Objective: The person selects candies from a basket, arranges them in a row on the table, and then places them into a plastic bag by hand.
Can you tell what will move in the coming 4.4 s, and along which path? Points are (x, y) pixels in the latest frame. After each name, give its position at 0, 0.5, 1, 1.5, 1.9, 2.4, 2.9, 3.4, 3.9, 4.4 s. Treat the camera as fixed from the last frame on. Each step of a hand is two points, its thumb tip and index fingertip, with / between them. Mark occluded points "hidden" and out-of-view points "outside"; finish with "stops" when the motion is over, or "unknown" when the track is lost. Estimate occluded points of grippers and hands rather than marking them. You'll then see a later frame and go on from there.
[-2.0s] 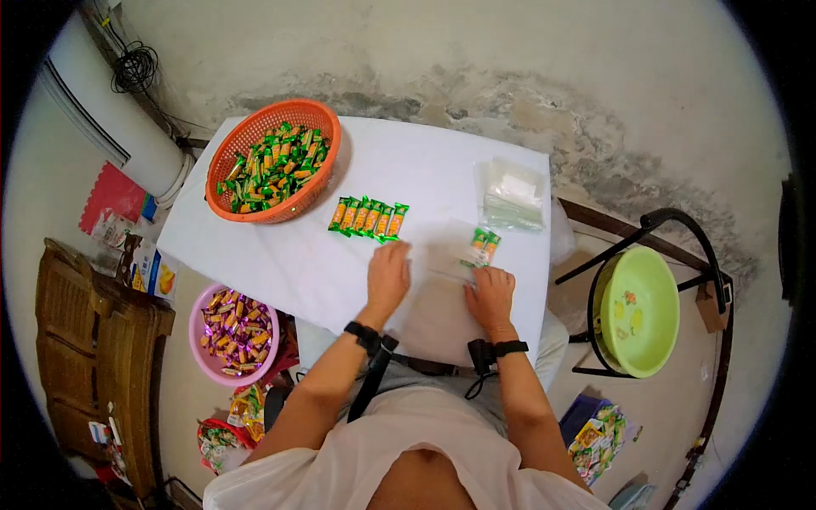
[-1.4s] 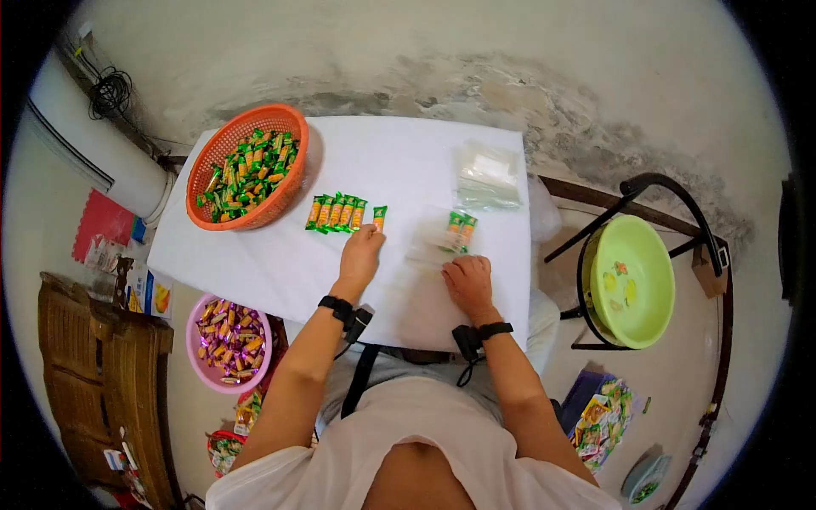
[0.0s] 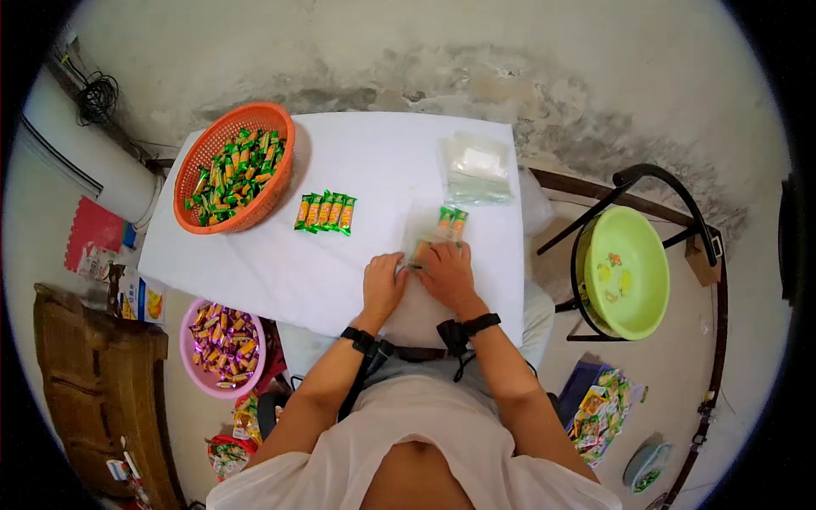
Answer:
green and orange wrapped candy: (418, 252) (427, 223) stops
green and orange wrapped candy: (347, 215) (347, 215) (347, 215) (354, 218) (357, 228) (410, 281) (409, 251) (411, 249) (409, 252) (409, 238)
left hand: (405, 268)/(401, 253) (402, 266)/(401, 257) (395, 262)/(391, 249) (353, 237)/(355, 229) (356, 244)/(357, 235) (402, 304)/(401, 291) (412, 276)/(408, 259) (403, 263)/(395, 241) (401, 266)/(398, 254) (401, 269)/(399, 260)
right hand: (423, 265)/(424, 250) (429, 247)/(425, 239) (427, 254)/(428, 243) (426, 266)/(426, 259) (425, 263)/(426, 261) (425, 258)/(427, 255) (425, 259)/(426, 258) (423, 262)/(421, 257) (419, 270)/(412, 247) (417, 259)/(415, 248)

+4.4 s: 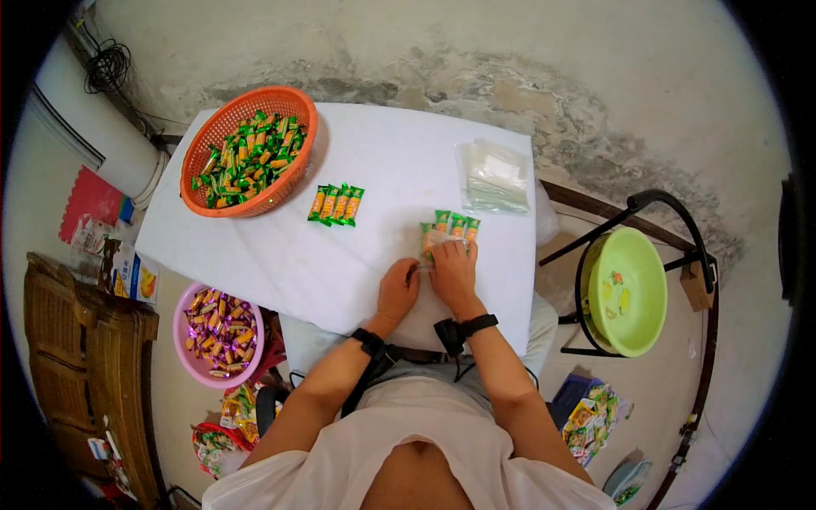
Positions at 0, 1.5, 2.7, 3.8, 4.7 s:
green and orange wrapped candy: (352, 207) (353, 206) (447, 280) (434, 229) (435, 228)
left hand: (416, 270)/(414, 261) (366, 231)/(363, 217) (433, 300)/(443, 292) (448, 259)/(450, 252) (436, 278)/(442, 267)
right hand: (433, 261)/(432, 250) (468, 279)/(470, 271) (460, 272)/(463, 266) stops

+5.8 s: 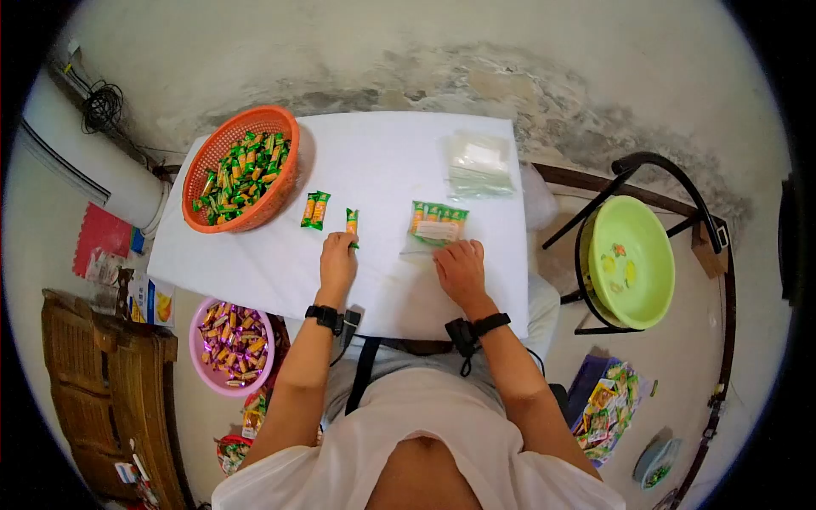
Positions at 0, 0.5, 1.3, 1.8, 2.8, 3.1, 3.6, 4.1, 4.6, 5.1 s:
green and orange wrapped candy: (352, 228) (420, 274) (429, 242) (431, 235) hidden hidden hidden hidden hidden hidden
green and orange wrapped candy: (319, 212) (319, 212) (319, 212) (319, 212) (323, 209) (329, 219) (332, 223) (337, 234) (418, 257) (425, 241)
left hand: (349, 245)/(353, 236) (409, 293)/(416, 284) (428, 264)/(429, 246) (432, 247)/(433, 230) (327, 226)/(324, 212) (333, 233)/(334, 227) (338, 230)/(331, 210) (343, 254)/(341, 242) (415, 286)/(422, 266) (419, 261)/(422, 244)

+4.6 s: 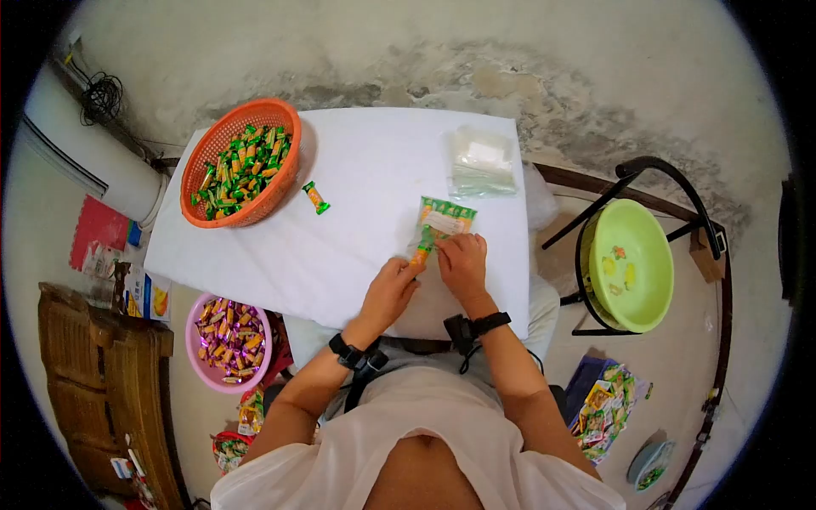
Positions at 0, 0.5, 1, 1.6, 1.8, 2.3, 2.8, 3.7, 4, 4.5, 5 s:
green and orange wrapped candy: (421, 256) (429, 239) (431, 228) hidden hidden hidden hidden hidden hidden hidden hidden
green and orange wrapped candy: (315, 198) (315, 198) (315, 198) (315, 198) (315, 198) (313, 188) (342, 226) (375, 225) (383, 228) (416, 272) (426, 242)
left hand: (417, 286)/(424, 265) (421, 260)/(424, 243) (418, 245)/(419, 225) (422, 239)/(426, 223) (418, 249)/(423, 236) (325, 205)/(326, 198) (338, 247)/(337, 241) (382, 234)/(371, 217) (374, 233)/(371, 220) (415, 278)/(409, 272) (420, 251)/(417, 248)

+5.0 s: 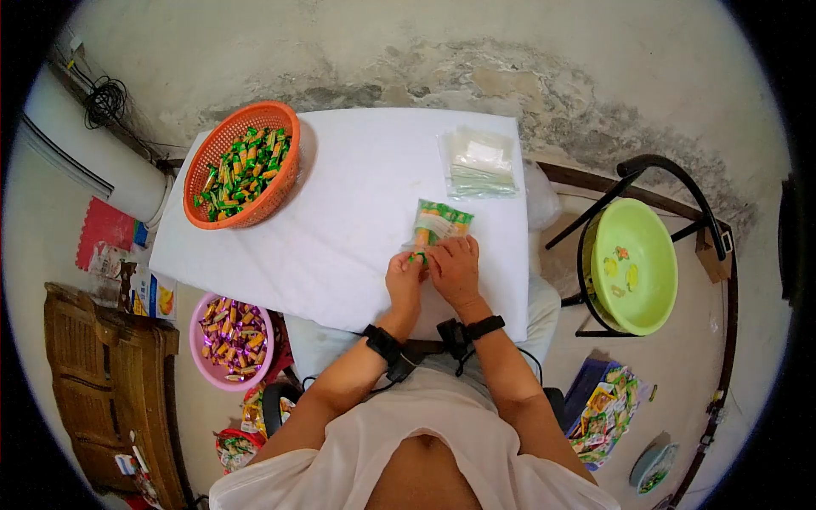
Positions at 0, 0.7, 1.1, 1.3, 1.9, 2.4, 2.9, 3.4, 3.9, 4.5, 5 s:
clear plastic bag with candies: (441, 226) (441, 222) (443, 223) (444, 221) (444, 219) (443, 221) (443, 221) (442, 232) (444, 224) (434, 260) (436, 263)
left hand: (417, 252)/(414, 249) (410, 243)/(393, 229) (419, 243)/(418, 218) (418, 244)/(419, 216) (420, 240)/(421, 215) (415, 237)/(414, 215) (414, 239)/(416, 223) (412, 258)/(419, 231) (412, 230)/(418, 221) (416, 269)/(414, 234) (429, 279)/(435, 245)
right hand: (430, 253)/(431, 249) (430, 250)/(429, 246) (431, 247)/(432, 232) (432, 246)/(432, 225) (437, 239)/(433, 231) (445, 239)/(437, 234) (443, 244)/(436, 239) (458, 268)/(455, 257) (468, 239)/(466, 234) (463, 251)/(464, 242) (449, 262)/(443, 239)

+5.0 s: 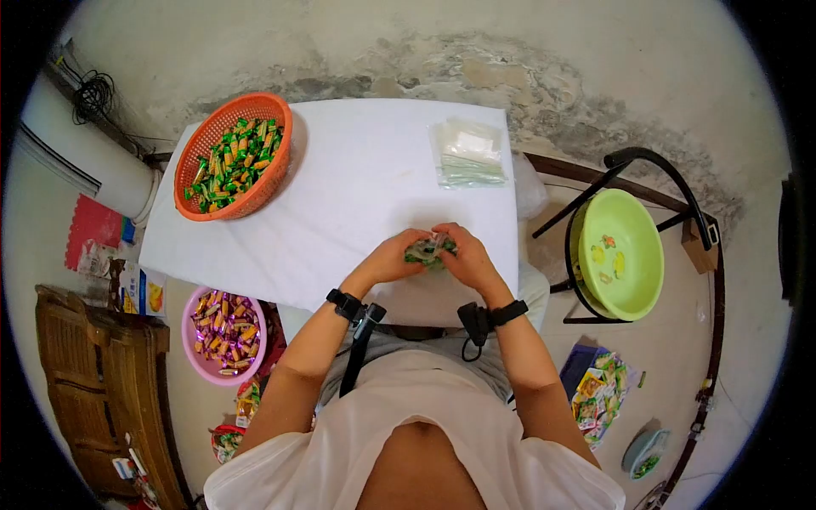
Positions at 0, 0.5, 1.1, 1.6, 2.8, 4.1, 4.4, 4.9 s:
clear plastic bag with candies: (430, 250) (426, 247) (430, 254) (412, 260) (414, 258) (427, 257) (435, 256) (436, 256)
left hand: (423, 265)/(428, 232) (413, 252)/(409, 216) (398, 238)/(400, 237) (393, 243)/(399, 241) (408, 244)/(409, 242) (414, 245)/(412, 240) (423, 245)/(425, 241) (422, 242)/(422, 240)
right hand: (442, 249)/(436, 225) (442, 247)/(446, 218) (459, 245)/(461, 236) (421, 255)/(426, 241) (419, 243)/(417, 234) (447, 244)/(449, 242) (448, 243)/(451, 241) (461, 242)/(464, 240)

